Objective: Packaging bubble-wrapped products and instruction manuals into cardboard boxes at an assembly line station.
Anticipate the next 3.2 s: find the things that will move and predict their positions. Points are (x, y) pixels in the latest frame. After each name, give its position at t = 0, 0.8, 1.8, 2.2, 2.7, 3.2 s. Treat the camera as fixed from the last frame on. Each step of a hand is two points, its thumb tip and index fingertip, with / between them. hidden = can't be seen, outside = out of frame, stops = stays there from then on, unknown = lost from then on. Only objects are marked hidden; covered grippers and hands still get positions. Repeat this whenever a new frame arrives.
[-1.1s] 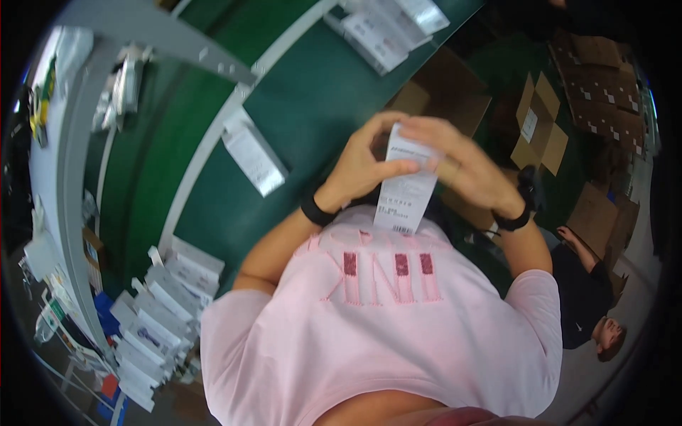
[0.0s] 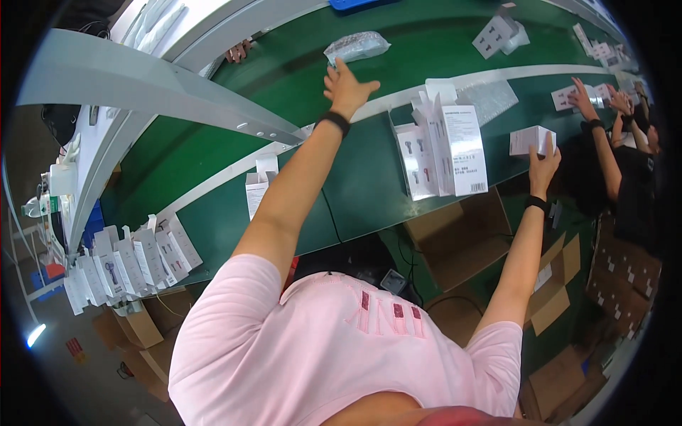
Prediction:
closed white product box: (532, 142) (498, 142) hidden hidden hidden hidden
bubble-wrapped light blue product: (357, 47) (343, 120) (157, 258) (292, 243) (329, 224) (346, 259)
white product box with open flap: (258, 190) (258, 190) (258, 190) (258, 190) (279, 202) (264, 238)
left hand: (376, 86)/(335, 56) (321, 106)/(330, 97) (169, 241)/(184, 215) (278, 231)/(305, 230) (262, 176)/(264, 180) (260, 201)/(280, 211)
right hand: (534, 143)/(552, 132) (440, 199)/(462, 171) (220, 258)/(185, 247) (258, 267)/(292, 169) (346, 175)/(343, 173) (358, 226)/(364, 216)

